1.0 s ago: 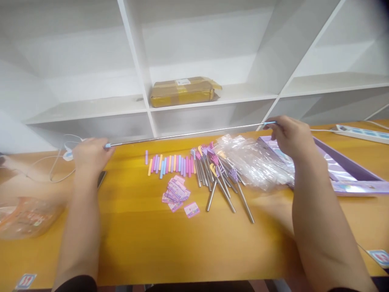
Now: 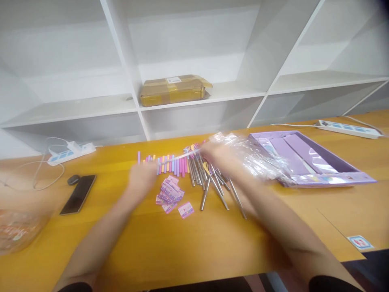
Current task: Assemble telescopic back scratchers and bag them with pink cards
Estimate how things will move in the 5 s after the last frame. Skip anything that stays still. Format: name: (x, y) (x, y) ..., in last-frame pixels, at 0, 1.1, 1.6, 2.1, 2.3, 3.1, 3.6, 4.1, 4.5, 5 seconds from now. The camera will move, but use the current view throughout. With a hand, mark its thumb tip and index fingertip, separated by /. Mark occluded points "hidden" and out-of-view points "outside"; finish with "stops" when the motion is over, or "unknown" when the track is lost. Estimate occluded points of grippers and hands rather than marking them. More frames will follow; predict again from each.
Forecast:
blue telescopic back scratcher: (177, 157) (155, 157) (163, 153) (174, 157) (180, 159) (189, 174) (184, 180) (186, 176) (181, 172) (160, 161)
clear plastic sleeve bag: hidden (261, 156) (228, 116) (172, 160) (179, 165) (114, 153) (122, 155) (146, 149) (156, 152) (134, 147)
left hand: (142, 169)/(144, 171) (148, 170)/(156, 165) (167, 163)/(167, 166) unknown
right hand: (212, 151)/(207, 153) (262, 157)/(267, 151) (235, 129)/(229, 126) (184, 160)/(188, 164) (178, 165)/(181, 171) (186, 172)/(194, 185) (182, 181)/(194, 193) (184, 177)/(184, 189) (180, 183)/(173, 170) (180, 174)/(182, 183)

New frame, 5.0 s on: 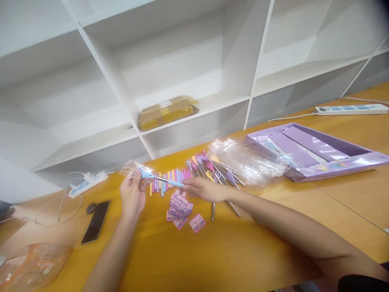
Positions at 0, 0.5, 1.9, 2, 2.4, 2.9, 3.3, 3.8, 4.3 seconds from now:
blue telescopic back scratcher: (161, 178) (160, 177) (162, 175) (162, 175) (168, 174) (155, 174) (162, 179) (168, 171) (168, 170)
clear plastic sleeve bag: (137, 170) (139, 173) (149, 171) (151, 171) (165, 172) (150, 171) (160, 177) (166, 169) (162, 164)
left hand: (139, 170)/(141, 171) (146, 172)/(148, 173) (160, 175)/(164, 175) (161, 175)/(164, 175) (176, 184)/(179, 187) (176, 187)/(175, 188) (172, 181)/(172, 178) (175, 185)/(178, 186) (183, 196)/(183, 189)
right hand: (180, 188)/(185, 196) (180, 184)/(183, 194) (180, 192)/(179, 187) (180, 192)/(179, 189) (181, 192)/(183, 190) (182, 211)/(180, 206) (183, 200)/(180, 204) (179, 195)/(181, 194) (181, 195)/(182, 189)

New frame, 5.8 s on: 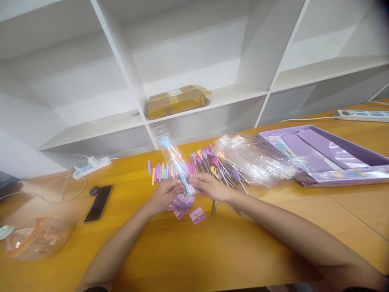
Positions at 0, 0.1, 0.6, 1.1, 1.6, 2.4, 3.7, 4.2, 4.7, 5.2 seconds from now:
blue telescopic back scratcher: (176, 165) (176, 165) (182, 175) (172, 204) (171, 208) (184, 224) (178, 233) (175, 225) (172, 230) (174, 228)
clear plastic sleeve bag: (173, 160) (173, 160) (182, 174) (170, 199) (171, 203) (184, 223) (180, 230) (177, 222) (174, 226) (175, 225)
pink card: (198, 216) (198, 216) (198, 216) (198, 216) (198, 216) (198, 216) (198, 216) (198, 216) (194, 201) (188, 172)
left hand: (184, 186)/(184, 195) (184, 186)/(186, 195) (174, 175)/(178, 179) (163, 164)/(161, 164) (170, 170)/(168, 176) (186, 187)/(188, 179) (181, 195)/(195, 190) (179, 186)/(186, 180) (177, 177)/(176, 173) (173, 177)/(181, 176)
right hand: (189, 180)/(197, 188) (190, 180)/(197, 189) (190, 190)/(197, 199) (187, 231)/(186, 236) (201, 182)/(204, 186) (193, 185)/(189, 183) (197, 169)/(197, 173) unknown

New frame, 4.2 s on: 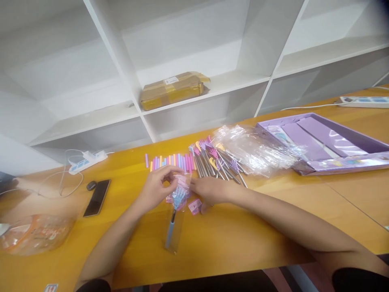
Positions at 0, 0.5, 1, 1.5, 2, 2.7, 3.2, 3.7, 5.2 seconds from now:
blue telescopic back scratcher: (173, 217) (170, 223) (171, 221) (178, 224) (181, 224) (181, 222) (183, 220) (184, 218) (181, 214)
clear plastic sleeve bag: (175, 215) (172, 219) (172, 219) (178, 219) (182, 219) (183, 217) (184, 216) (185, 215) (182, 212)
pink card: (195, 207) (192, 195) (183, 166) (180, 169) (180, 171) (179, 174) (180, 174) (184, 175) (183, 172)
left hand: (176, 179)/(184, 173) (174, 171)/(173, 166) (169, 171)/(178, 169) (161, 169)/(176, 165) (163, 170)/(180, 165) (164, 168)/(179, 160) (167, 169)/(180, 158) unknown

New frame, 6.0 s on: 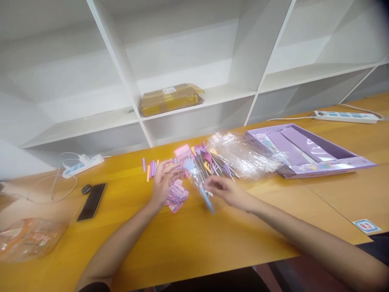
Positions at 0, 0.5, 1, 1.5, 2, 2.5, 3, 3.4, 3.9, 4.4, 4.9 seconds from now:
blue telescopic back scratcher: (200, 186) (239, 166) (272, 149) stops
clear plastic sleeve bag: (198, 182) (237, 163) (270, 147) stops
pink card: (183, 153) (226, 142) (261, 133) stops
yellow handle grip: (148, 173) (148, 173) (148, 173) (148, 173) (148, 173) (147, 174) (145, 176) (156, 212) (163, 218) (142, 147) (148, 153)
metal scratcher rod with yellow claw: (198, 163) (198, 163) (198, 163) (198, 163) (199, 163) (201, 155) (210, 140) (211, 137) (207, 143) (205, 125) (202, 132)
left hand: (174, 170)/(172, 163) (177, 174)/(177, 170) (175, 177)/(176, 174) (172, 174)/(173, 175) (151, 163)/(151, 163) (149, 177)/(143, 173) (139, 185)/(141, 182) (151, 194)/(151, 188) (163, 218)/(161, 222) (145, 150)/(140, 147) (149, 155)/(145, 154)

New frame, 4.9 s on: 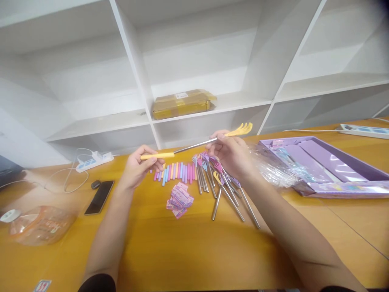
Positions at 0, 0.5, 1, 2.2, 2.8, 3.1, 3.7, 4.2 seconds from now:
yellow handle grip: (157, 156) (158, 155) (149, 152) (153, 156) (157, 158) (159, 160) (163, 162) (165, 163)
metal scratcher rod with yellow claw: (213, 140) (211, 141) (200, 139) hidden (197, 148) (194, 151) (192, 155) (191, 156)
left hand: (158, 158)/(154, 156) (160, 157)/(155, 156) (154, 154)/(147, 154) (157, 157)/(152, 156) (160, 159)/(157, 158) (163, 161)/(159, 160) (167, 163)/(163, 162) (168, 164)/(165, 163)

